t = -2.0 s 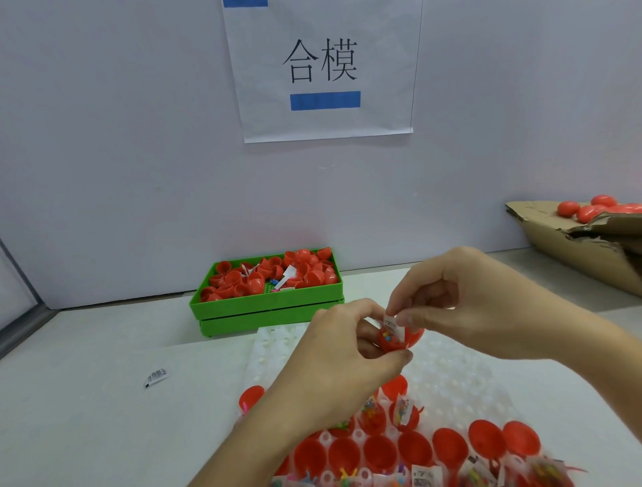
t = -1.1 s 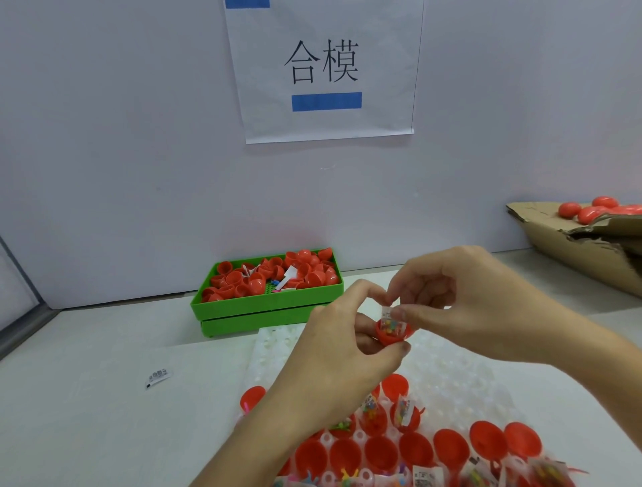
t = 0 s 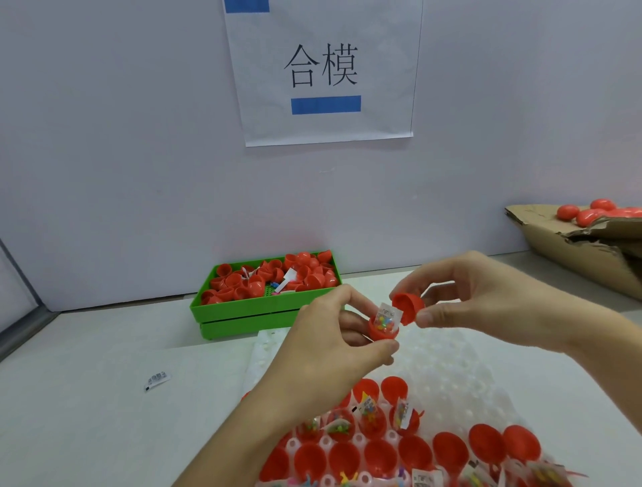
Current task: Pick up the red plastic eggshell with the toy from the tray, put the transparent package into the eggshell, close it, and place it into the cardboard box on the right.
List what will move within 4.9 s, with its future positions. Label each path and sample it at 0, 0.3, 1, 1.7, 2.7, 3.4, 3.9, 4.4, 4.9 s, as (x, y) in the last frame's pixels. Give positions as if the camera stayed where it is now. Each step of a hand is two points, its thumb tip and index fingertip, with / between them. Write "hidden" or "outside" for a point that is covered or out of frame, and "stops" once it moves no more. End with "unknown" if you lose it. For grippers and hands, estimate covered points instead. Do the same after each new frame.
red plastic eggshell with toy packet: (394, 317) (390, 312) (384, 295) (380, 294) (382, 285) (381, 287) (379, 289) (379, 287) (381, 280)
left hand: (397, 344)/(379, 319) (392, 335)/(386, 309) (383, 302)/(387, 264) (378, 295)/(387, 291) (377, 304)/(385, 270) (381, 308)/(384, 278) (383, 306)/(386, 282) (383, 303)/(381, 274) (384, 297)/(383, 253)
right hand: (409, 321)/(388, 297) (396, 323)/(385, 298) (392, 316)/(392, 284) (380, 315)/(382, 285) (395, 306)/(386, 272) (391, 305)/(387, 272) (388, 306)/(382, 273) (388, 306)/(381, 276) (390, 298)/(383, 270)

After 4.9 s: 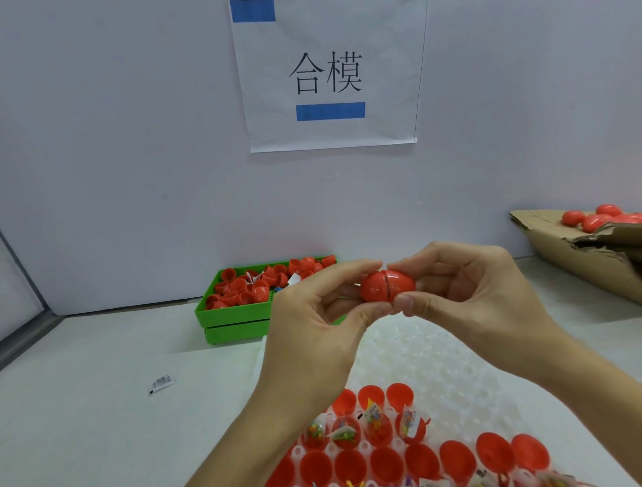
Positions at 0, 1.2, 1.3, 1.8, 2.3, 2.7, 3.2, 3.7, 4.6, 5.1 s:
red plastic eggshell with toy packet: (387, 287) (384, 294) (381, 297) (378, 304) (383, 304) (381, 295) (383, 295) (384, 300) (385, 306) (386, 311)
left hand: (390, 304)/(389, 260) (390, 308)/(388, 259) (380, 310)/(387, 266) (366, 307)/(385, 269) (408, 326)/(401, 296) (391, 302)/(396, 273) (390, 300)/(399, 275) (376, 286)/(395, 297) (362, 312)/(393, 274) (412, 334)/(407, 298)
right hand: (397, 305)/(389, 276) (391, 303)/(385, 280) (388, 307)/(380, 281) (387, 305)/(372, 287) (365, 313)/(352, 295) (396, 287)/(363, 274) (397, 285)/(365, 270) (359, 328)/(361, 258) (384, 298)/(364, 317) (401, 284)/(346, 313)

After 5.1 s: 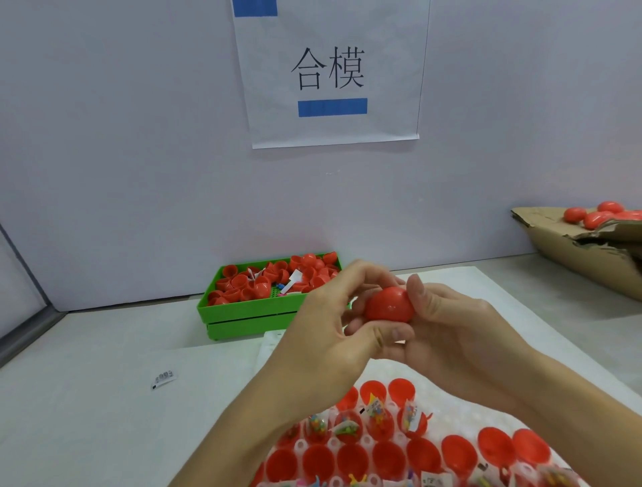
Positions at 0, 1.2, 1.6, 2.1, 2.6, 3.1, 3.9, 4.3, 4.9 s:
red plastic eggshell with toy packet: (389, 306) (387, 309) (387, 292) (399, 274) (391, 292) (390, 296) (394, 301) (374, 301) (376, 299)
left hand: (415, 328)/(410, 293) (387, 277)/(379, 263) (376, 285)/(386, 296) (386, 290)/(374, 248) (398, 309)/(406, 271) (388, 302)/(409, 269) (399, 321)/(408, 285) (375, 310)/(391, 295) (384, 310)/(401, 272)
right hand: (404, 279)/(349, 308) (388, 303)/(354, 285) (376, 315)/(367, 268) (400, 282)/(377, 255) (421, 270)/(362, 295) (404, 272)/(357, 298) (406, 282)/(355, 306) (389, 292)/(364, 289) (391, 295)/(369, 286)

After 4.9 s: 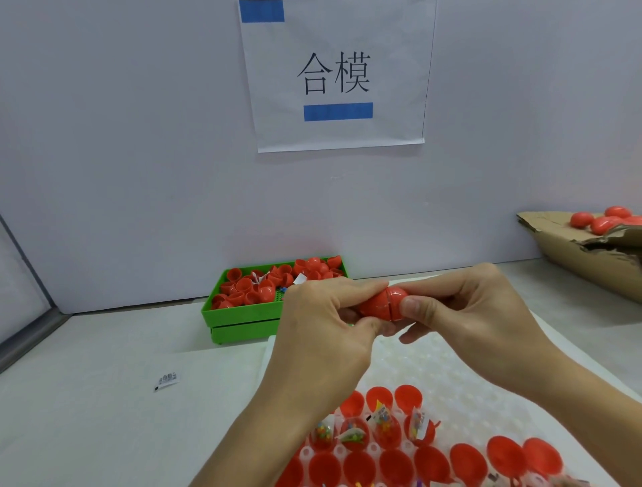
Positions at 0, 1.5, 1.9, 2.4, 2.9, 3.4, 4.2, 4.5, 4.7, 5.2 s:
red plastic eggshell with toy packet: (384, 304) (387, 305) (384, 308) (383, 307) (391, 306) (393, 296) (401, 293) (395, 295) (386, 301) (387, 290)
left hand: (392, 316)/(409, 277) (406, 317)/(410, 277) (403, 318)/(398, 276) (401, 312)/(397, 272) (390, 324)/(395, 291) (399, 308)/(401, 270) (416, 318)/(404, 265) (404, 310)/(401, 270) (410, 314)/(393, 281) (395, 305)/(379, 274)
right hand: (400, 301)/(377, 292) (396, 299)/(380, 298) (396, 303)/(376, 302) (394, 303)/(371, 304) (377, 314)/(360, 312) (402, 292)/(362, 280) (405, 264)/(366, 292) (404, 272)/(364, 289) (404, 284)/(381, 286) (408, 282)/(387, 267)

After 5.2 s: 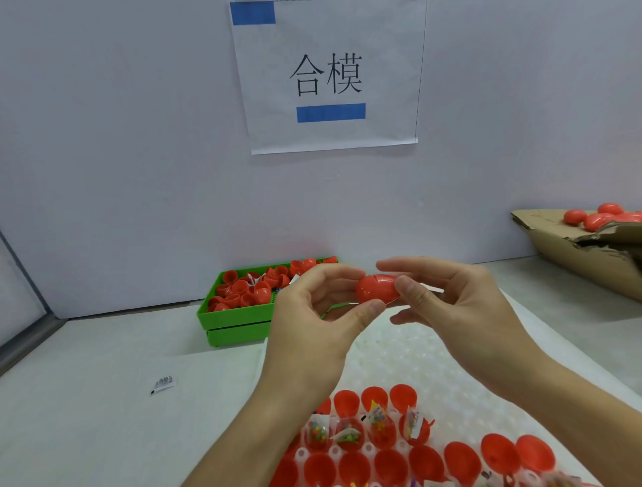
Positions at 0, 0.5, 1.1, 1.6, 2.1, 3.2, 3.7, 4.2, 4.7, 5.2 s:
red plastic eggshell with toy packet: (379, 290) (380, 289) (379, 297) (381, 306) (377, 304) (385, 310) (384, 304) (343, 289) (338, 287) (376, 292)
left hand: (387, 305)/(371, 274) (383, 299)/(383, 269) (380, 309)/(384, 272) (356, 302)/(383, 277) (388, 313)/(391, 277) (387, 306)/(408, 285) (391, 289)/(398, 275) (332, 283)/(372, 273) (363, 291)/(338, 267) (380, 311)/(371, 260)
right hand: (399, 282)/(379, 268) (387, 297)/(385, 267) (387, 307)/(375, 278) (390, 313)/(376, 252) (393, 313)/(372, 258) (379, 321)/(359, 294) (371, 322)/(357, 283) (369, 323)/(373, 237) (380, 302)/(365, 275) (385, 293)/(373, 280)

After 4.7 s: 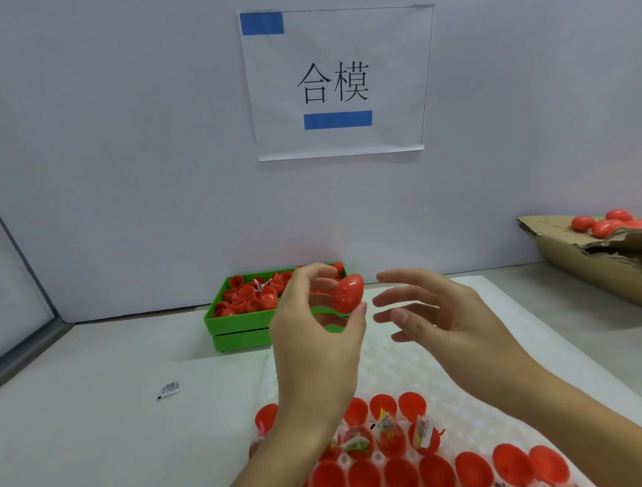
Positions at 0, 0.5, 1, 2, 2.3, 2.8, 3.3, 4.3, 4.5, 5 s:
red plastic eggshell with toy packet: (347, 293) (385, 299) (372, 314) (483, 316) (480, 309) (557, 205) hidden hidden hidden hidden
left hand: (372, 298)/(347, 273) (390, 318)/(381, 267) (399, 323)/(383, 303) (275, 351)/(284, 341) (275, 351)/(285, 341) (275, 351)/(286, 343) (275, 351)/(287, 345) (271, 347)/(282, 340) stops
right hand: (389, 309)/(374, 282) (394, 300)/(383, 287) (388, 302)/(378, 292) (489, 323)/(481, 304) (488, 308)/(480, 303) (576, 207)/(538, 210) (517, 305)/(496, 295) (476, 325)/(466, 334) (475, 327)/(465, 336) (478, 313)/(466, 319)

